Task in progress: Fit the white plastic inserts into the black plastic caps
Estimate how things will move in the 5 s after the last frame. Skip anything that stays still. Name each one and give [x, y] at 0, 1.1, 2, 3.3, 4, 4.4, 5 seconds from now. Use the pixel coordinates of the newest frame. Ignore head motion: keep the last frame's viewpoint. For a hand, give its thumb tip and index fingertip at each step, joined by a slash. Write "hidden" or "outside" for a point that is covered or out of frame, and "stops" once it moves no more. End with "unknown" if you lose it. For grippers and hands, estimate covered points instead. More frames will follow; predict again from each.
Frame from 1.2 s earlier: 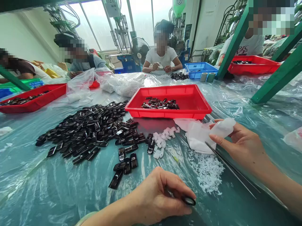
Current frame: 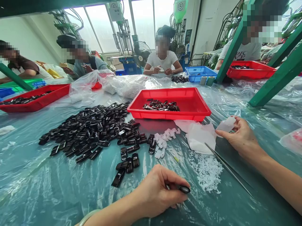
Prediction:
right hand: [223, 123]/[225, 119] [169, 138]/[170, 133] [194, 185]/[184, 188] [194, 181]/[189, 181] [193, 157]/[194, 167] [192, 158]/[191, 166] [189, 179]/[196, 189]

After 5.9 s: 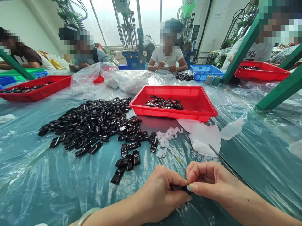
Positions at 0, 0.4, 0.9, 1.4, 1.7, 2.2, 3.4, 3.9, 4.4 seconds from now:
black plastic cap: [185, 189] [184, 185] [184, 185] [162, 125] hidden hidden hidden hidden hidden
black plastic cap: [136, 158] [136, 158] [136, 158] [136, 158] [136, 158] [133, 164] [190, 197] [187, 183] [187, 183]
white oval plastic insert: [190, 188] [184, 171] [184, 170] hidden hidden hidden hidden hidden hidden
left hand: [190, 199]/[190, 208] [192, 176]/[190, 193] [187, 169]/[190, 191] [168, 117]/[165, 124] unknown
right hand: [189, 188]/[194, 188] [193, 167]/[184, 170] [193, 168]/[186, 175] [192, 173]/[187, 179] [196, 180]/[191, 186] [193, 180]/[190, 189] [199, 210]/[192, 200] [191, 202]/[188, 185] [191, 198]/[185, 168]

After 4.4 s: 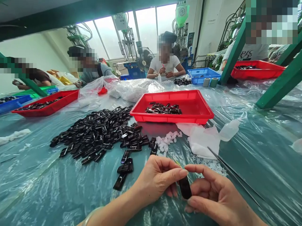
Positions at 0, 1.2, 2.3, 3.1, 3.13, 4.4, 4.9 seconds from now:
translucent squeeze bottle: [229, 131] [229, 128] [206, 176] [208, 180] [209, 180] [206, 177] [209, 180]
black plastic cap: [185, 186] [185, 183] [193, 197] stops
left hand: [188, 170]/[184, 180] [198, 191]/[191, 182] [202, 209]/[193, 206] [201, 208]/[197, 210] [201, 209]/[197, 211] [200, 214]/[193, 207] [199, 213]/[197, 210]
right hand: [188, 200]/[183, 171] [217, 130]/[222, 127] [216, 169]/[195, 167] [214, 181]/[196, 174] [215, 181]/[196, 174] [210, 170]/[194, 168] [212, 175]/[196, 172]

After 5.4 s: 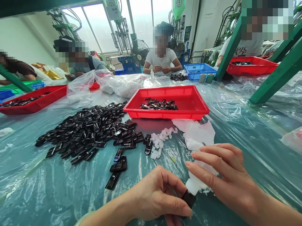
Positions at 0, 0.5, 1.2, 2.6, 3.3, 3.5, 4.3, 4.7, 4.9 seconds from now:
translucent squeeze bottle: [201, 176] [203, 177] [204, 177] [224, 127] stops
black plastic cap: [188, 200] [187, 199] [187, 198] [181, 184] [182, 188] [182, 188] [180, 186] stops
left hand: [194, 215]/[189, 209] [192, 211]/[192, 206] [192, 212]/[192, 206] [189, 197]/[190, 188] [188, 202]/[188, 194] [187, 202]/[187, 194] [185, 196]/[189, 193] stops
right hand: [205, 170]/[189, 168] [205, 172]/[191, 170] [205, 170]/[191, 169] [222, 121]/[229, 113] [177, 144]/[175, 141] [167, 137]/[167, 131] [189, 184]/[180, 185] [191, 187]/[181, 188] [190, 188]/[178, 187]

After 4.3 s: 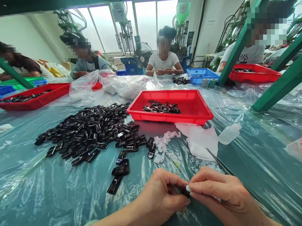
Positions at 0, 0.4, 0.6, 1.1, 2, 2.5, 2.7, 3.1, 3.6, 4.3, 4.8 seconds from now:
black plastic cap: [185, 192] [185, 192] [185, 193] [185, 192] [186, 186] [191, 198] [192, 201] [193, 203] [193, 194] [169, 156] hidden
white oval plastic insert: [188, 188] [188, 188] [188, 189] [188, 187] [187, 179] [195, 195] [196, 199] [198, 202] [195, 189] hidden hidden
left hand: [190, 204]/[194, 200] [191, 203]/[195, 199] [190, 204]/[194, 202] [190, 202]/[194, 204] [193, 197]/[193, 195] [195, 210]/[198, 206] [197, 215]/[201, 216] [197, 217]/[184, 219] [199, 207]/[193, 211] [173, 150]/[174, 156] [166, 100]/[165, 101]
right hand: [196, 191]/[188, 192] [198, 195]/[188, 195] [198, 195]/[185, 194] [198, 195]/[187, 197] [199, 173]/[198, 184] [199, 189]/[204, 200] [199, 194]/[203, 204] [197, 199]/[199, 199] [195, 183]/[194, 189] [197, 177]/[191, 180] [199, 184]/[192, 191]

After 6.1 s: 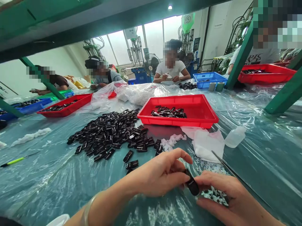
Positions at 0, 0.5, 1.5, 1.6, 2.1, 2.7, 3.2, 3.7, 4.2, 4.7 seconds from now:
translucent squeeze bottle: [235, 137] [235, 137] [234, 135] [234, 135] [214, 167] [211, 175] [214, 175] stops
black plastic cap: [191, 183] [191, 187] [186, 175] [188, 178] [196, 190] [199, 195] [198, 195] [199, 197] stops
left hand: [191, 179]/[194, 169] [195, 179]/[190, 176] [190, 170]/[185, 170] [194, 176]/[186, 172] [204, 197]/[197, 191] [206, 202]/[199, 196] [205, 201]/[200, 197] [205, 201]/[198, 197] [205, 201]/[198, 197] [206, 204]/[199, 198]
right hand: [199, 198]/[192, 187] [195, 196]/[199, 203] unknown

